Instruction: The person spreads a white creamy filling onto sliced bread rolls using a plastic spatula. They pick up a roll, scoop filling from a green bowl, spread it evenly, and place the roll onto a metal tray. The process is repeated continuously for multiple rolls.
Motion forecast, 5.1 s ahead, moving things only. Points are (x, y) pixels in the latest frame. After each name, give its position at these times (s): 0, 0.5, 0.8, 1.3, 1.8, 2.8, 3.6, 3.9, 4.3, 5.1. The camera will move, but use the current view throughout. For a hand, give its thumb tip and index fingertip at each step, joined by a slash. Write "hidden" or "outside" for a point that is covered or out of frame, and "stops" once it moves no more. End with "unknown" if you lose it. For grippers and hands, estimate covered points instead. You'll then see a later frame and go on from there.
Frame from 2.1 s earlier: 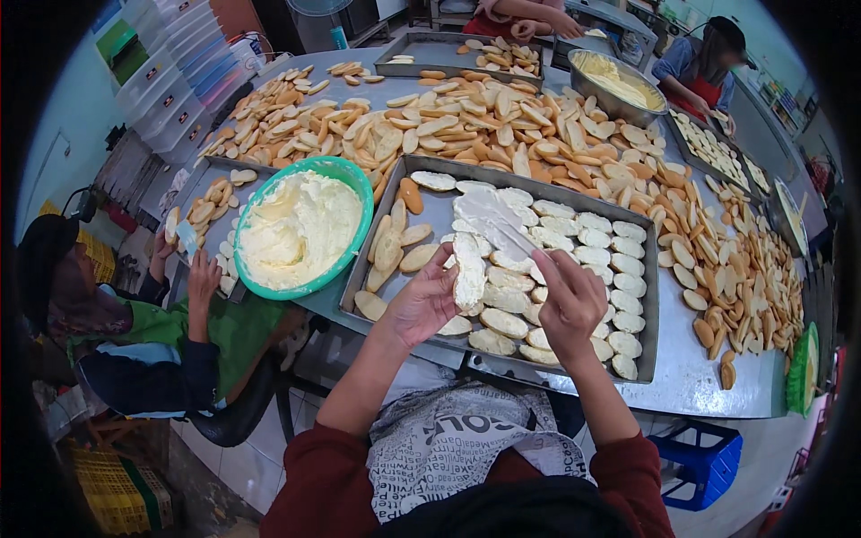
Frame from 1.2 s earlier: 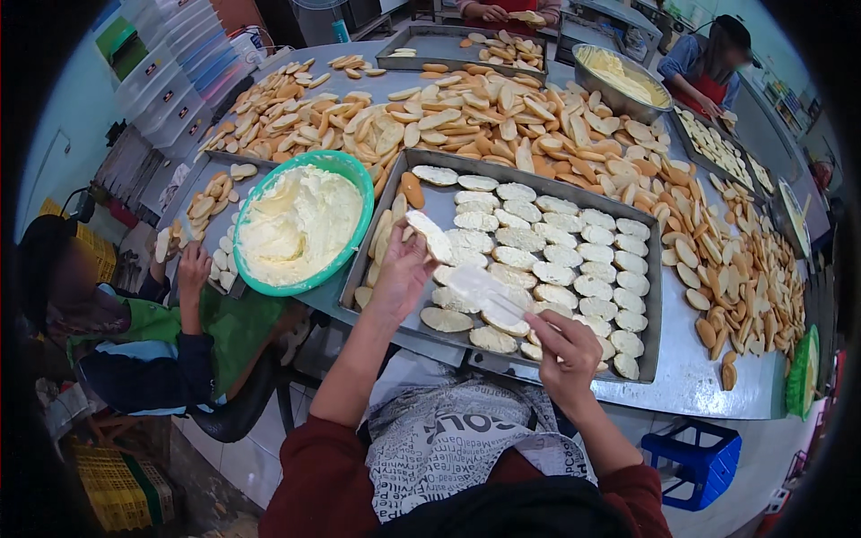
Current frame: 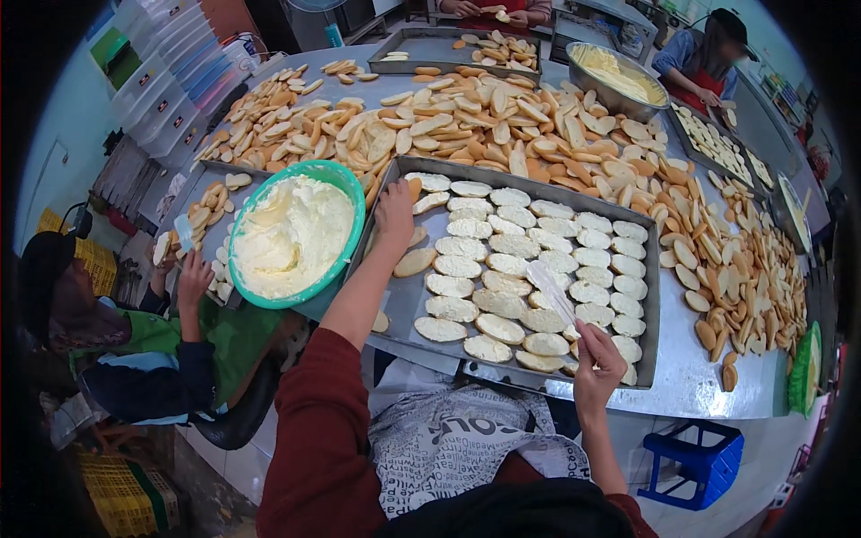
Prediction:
translucent plastic spatula: (557, 297) (560, 298) (561, 297) (561, 300) (564, 301) (556, 299) (338, 210) (342, 245) (324, 256) (433, 256)
sliced bread roll: hidden hidden hidden hidden hidden hidden (395, 294) (384, 304) (373, 306) (381, 274)
orange-crusted bread roll: (413, 188) (414, 188) hidden hidden hidden (401, 194) (378, 256) stops
left hand: (400, 200)/(401, 187) (408, 195)/(403, 184) (407, 189)/(401, 185) (402, 189)/(398, 187) (401, 196)/(400, 193) (401, 206)/(393, 191) (379, 297)/(395, 282) (369, 314)/(380, 295) (361, 316)/(371, 296) (365, 283)/(377, 263)
right hand: (581, 337)/(583, 320) (582, 339)/(584, 322) (583, 339)/(585, 322) (584, 343)/(585, 325) (587, 346)/(588, 329) (579, 343)/(580, 326) (397, 219)/(379, 208) (363, 221)/(356, 222) (346, 233)/(344, 237) (466, 285)/(455, 275)

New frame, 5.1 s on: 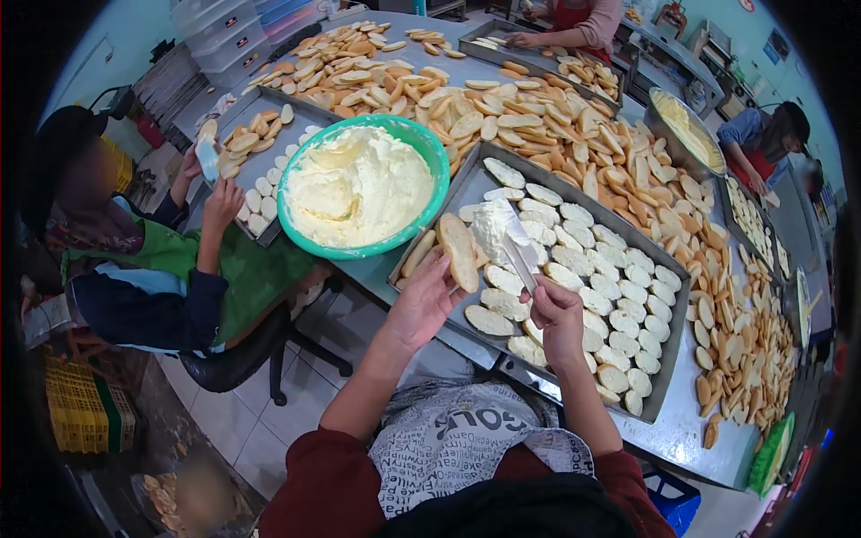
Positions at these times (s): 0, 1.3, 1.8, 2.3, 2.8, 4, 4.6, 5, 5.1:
translucent plastic spatula: (511, 249) (517, 317) (522, 237) (497, 260) (599, 259) (623, 294) (622, 295) (609, 292) (591, 289)
sliced bread roll: (459, 252) (462, 253) (491, 281) (464, 276) (485, 218) (496, 199) stops
left hand: (443, 257)/(454, 240) (451, 259)/(442, 226) (472, 283)/(473, 251) (443, 273)/(448, 243) (480, 221)/(470, 207) (478, 200)/(476, 179) (457, 218)/(459, 204) (464, 204)/(481, 208) (458, 214)/(478, 216)
right hand: (537, 285)/(526, 273) (557, 366)/(552, 339) (554, 299)/(547, 267) (545, 312)/(535, 282) (607, 311)/(614, 290) (623, 341)/(632, 324) (623, 342)/(632, 326) (609, 339)/(617, 322) (597, 337)/(604, 319)

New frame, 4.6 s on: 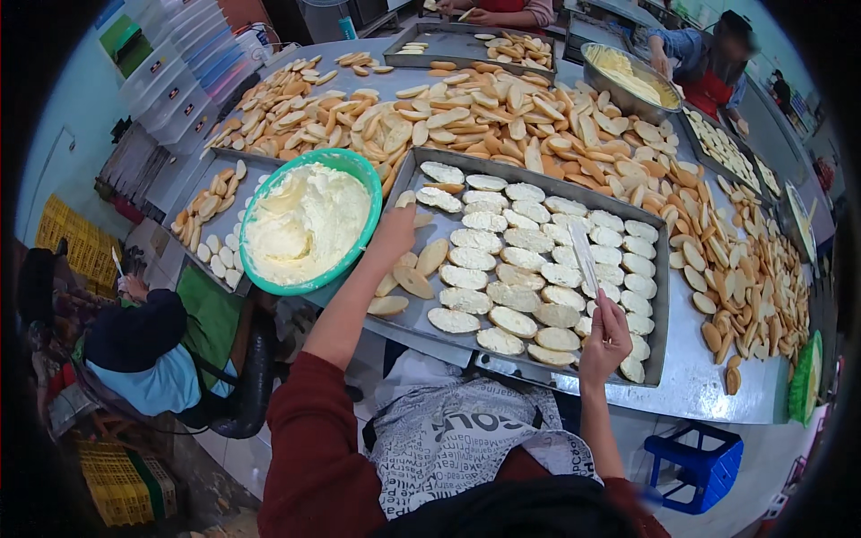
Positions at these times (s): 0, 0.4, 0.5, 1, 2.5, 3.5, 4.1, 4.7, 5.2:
translucent plastic spatula: (585, 262) (569, 263) (548, 265) (485, 270) (473, 299) (543, 236) (581, 260) (584, 271) (581, 271)
sliced bread roll: (420, 221) (417, 217) (414, 227) (421, 273) (404, 266) (408, 234) (422, 170) (417, 179) (413, 186)
left hand: (411, 228)/(410, 215) (402, 215)/(423, 214) (397, 226)/(421, 222) (410, 273)/(434, 262) (395, 274)/(395, 241) (402, 232)/(403, 215) (425, 181)/(412, 166) (411, 175)/(413, 178) (404, 197)/(405, 199)
right hand: (599, 310)/(603, 291) (582, 310)/(586, 291) (567, 312)/(569, 292) (512, 315)/(508, 296) (531, 345)/(509, 316) (572, 292)/(569, 264) (601, 311)/(603, 291) (599, 317)/(604, 297) (597, 318)/(600, 299)

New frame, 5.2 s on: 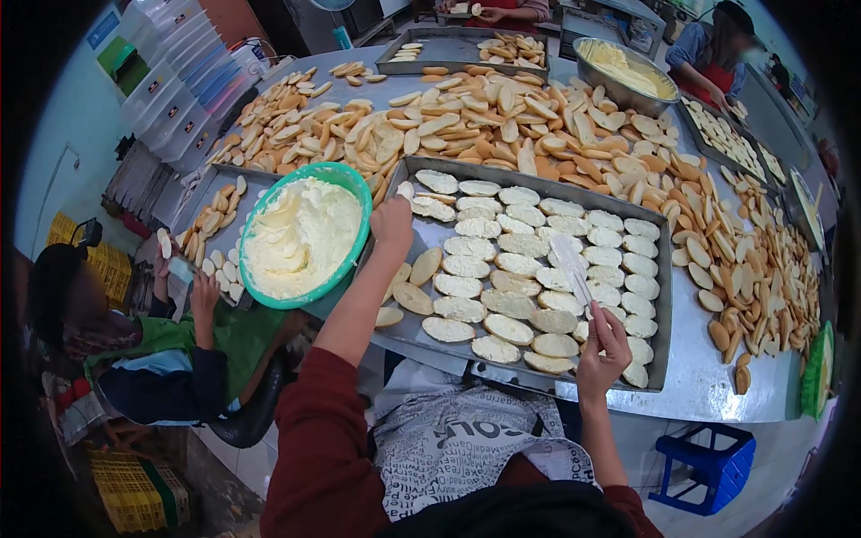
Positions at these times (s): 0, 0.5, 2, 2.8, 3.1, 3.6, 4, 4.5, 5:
translucent plastic spatula: (576, 274) (572, 276) (350, 251) (394, 272) (418, 279) (421, 308) (426, 258) (524, 257) (487, 282)
sliced bread roll: hidden (411, 235) (374, 311) (382, 284) (377, 275) (371, 266) (411, 287) (414, 241) (432, 241)
left hand: (397, 206)/(399, 209) (398, 235)/(397, 225) (356, 316)/(368, 295) (359, 287)/(375, 267) (360, 285)/(375, 259) (362, 283)/(356, 249) (392, 289)/(392, 259) (408, 246)/(401, 231) (427, 252)/(414, 226)
right hand: (594, 323)/(596, 303) (592, 325)/(594, 304) (360, 228)/(357, 229) (438, 291)/(419, 276) (480, 294)/(450, 283) (505, 325)/(464, 310) (498, 293)/(459, 271) (544, 299)/(540, 275) (546, 322)/(519, 292)

